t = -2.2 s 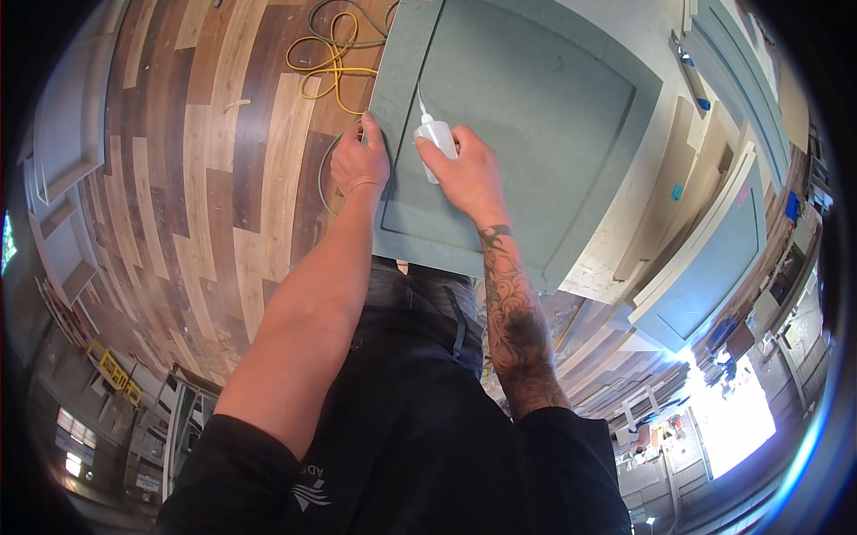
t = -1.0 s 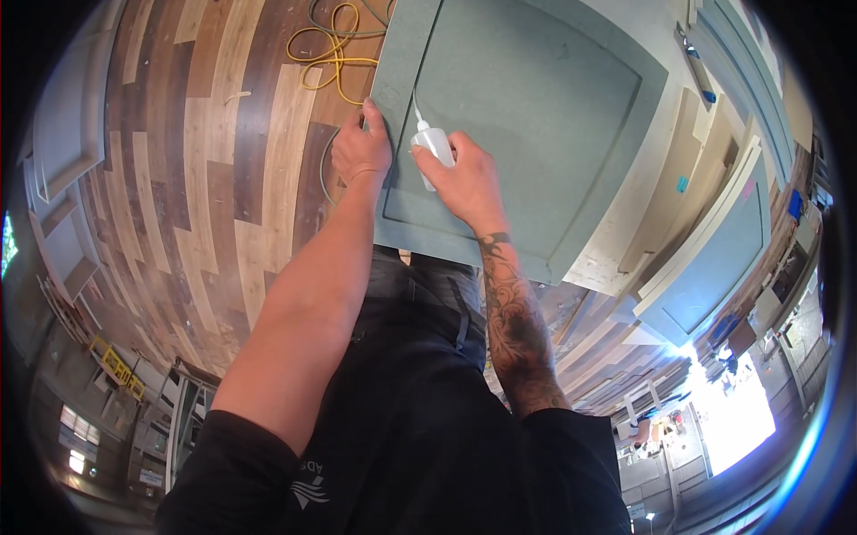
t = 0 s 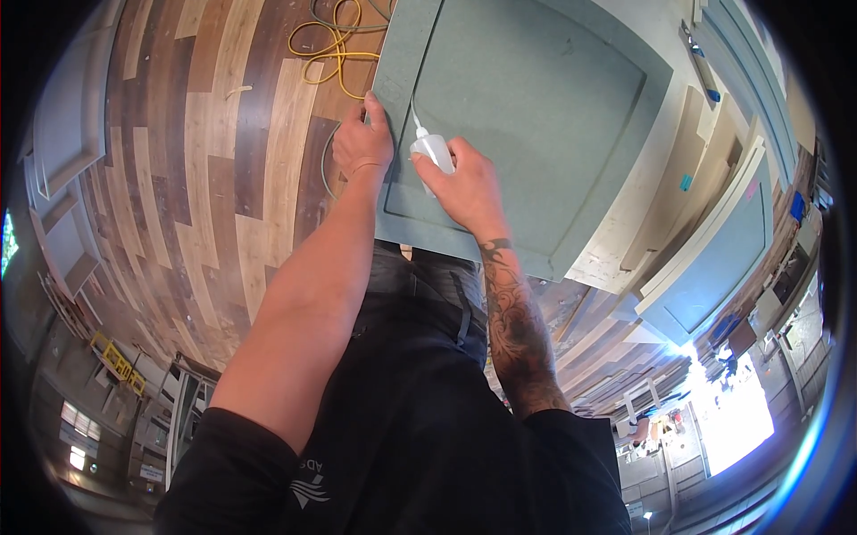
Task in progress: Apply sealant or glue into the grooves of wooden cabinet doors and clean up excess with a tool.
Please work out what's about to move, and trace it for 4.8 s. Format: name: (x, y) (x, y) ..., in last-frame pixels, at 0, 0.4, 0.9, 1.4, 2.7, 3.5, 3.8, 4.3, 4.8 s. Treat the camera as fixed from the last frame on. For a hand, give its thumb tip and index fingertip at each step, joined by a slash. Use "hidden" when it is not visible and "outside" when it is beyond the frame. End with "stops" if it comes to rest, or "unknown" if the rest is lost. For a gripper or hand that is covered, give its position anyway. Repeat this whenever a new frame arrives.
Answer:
white plastic glue bottle: (433, 156) (432, 163) (431, 169) (430, 176) (425, 194) (423, 205) (423, 210) (422, 218) (422, 225)
right hand: (418, 159)/(443, 160) (418, 167)/(442, 169) (417, 175)/(441, 175) (416, 183)/(440, 182) (413, 200)/(439, 198) (410, 211)/(436, 209) (410, 216)/(436, 213) (411, 223)/(436, 221) (411, 231)/(437, 229)

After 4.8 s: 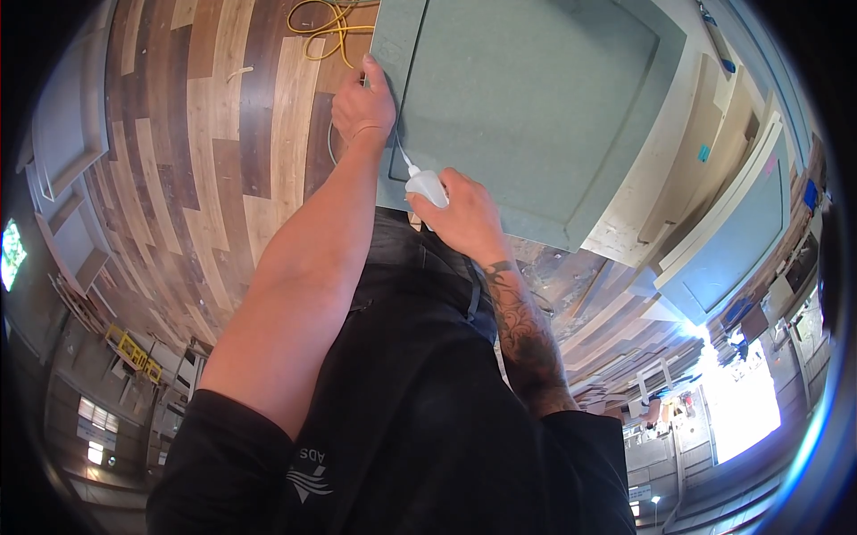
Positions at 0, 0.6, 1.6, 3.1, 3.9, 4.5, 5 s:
white plastic glue bottle: (427, 190) (427, 196) (429, 207) (431, 211) (436, 197) (441, 178) (452, 194)
right hand: (415, 197)/(443, 194) (416, 206)/(442, 201) (418, 218)/(442, 209) (427, 224)/(447, 211) (432, 210)/(453, 196) (436, 192)/(457, 176) (449, 208)/(458, 179)

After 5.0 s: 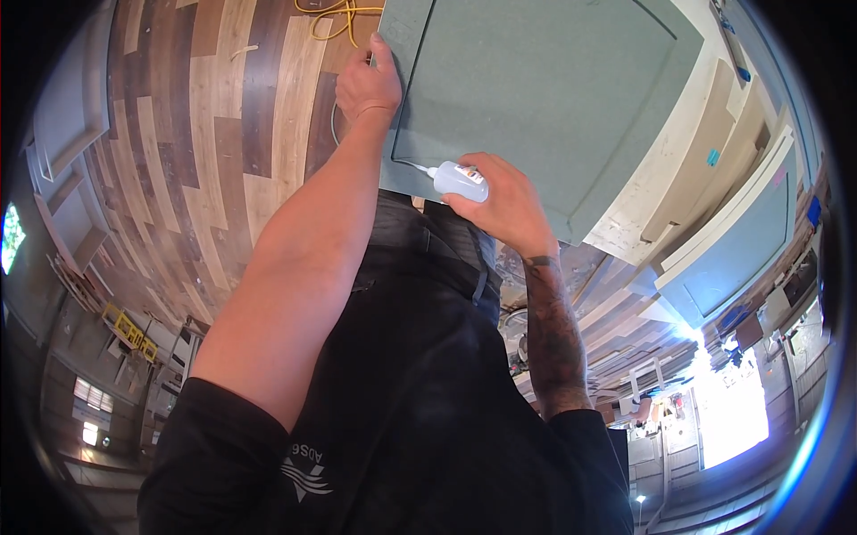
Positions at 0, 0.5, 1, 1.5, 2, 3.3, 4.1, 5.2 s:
white plastic glue bottle: (459, 181) (456, 179) (453, 177) (455, 181) (453, 177) (467, 182) (480, 179) (478, 181)
right hand: (455, 194)/(466, 165) (450, 190)/(463, 162) (445, 184)/(460, 160) (447, 188)/(460, 164) (445, 183)/(459, 161) (461, 188)/(472, 167) (473, 186)/(485, 165) (473, 187)/(483, 168)

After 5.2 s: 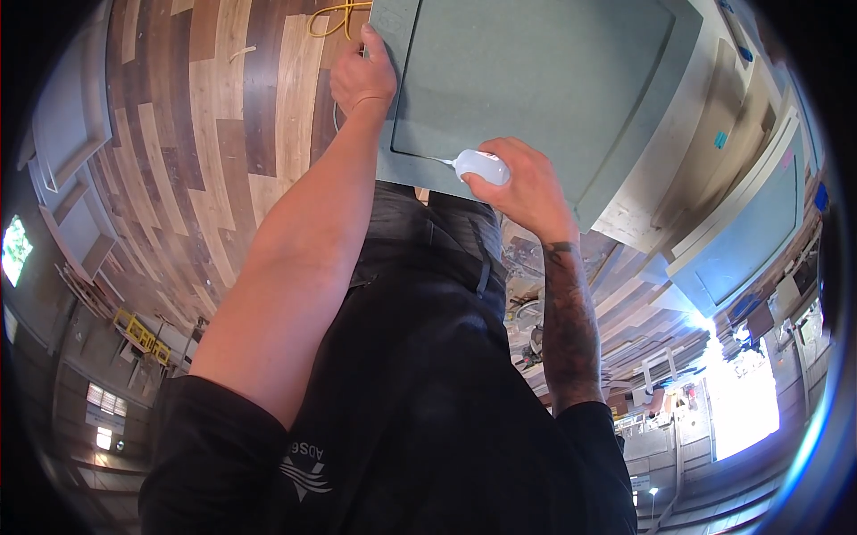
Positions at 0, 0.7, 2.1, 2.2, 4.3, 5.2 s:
white plastic glue bottle: (481, 169) (497, 173) (485, 176) (485, 177) (465, 172) (388, 75)
left hand: (366, 27)/(365, 45) (368, 26)/(362, 46) (367, 29)/(363, 48) (367, 30)/(362, 49) (448, 196)/(483, 162) (375, 102)/(408, 49)
right hand: (475, 174)/(485, 155) (489, 179)/(502, 158) (480, 181)/(490, 163) (480, 182)/(491, 163) (574, 340)/(580, 331) (468, 203)/(461, 197)

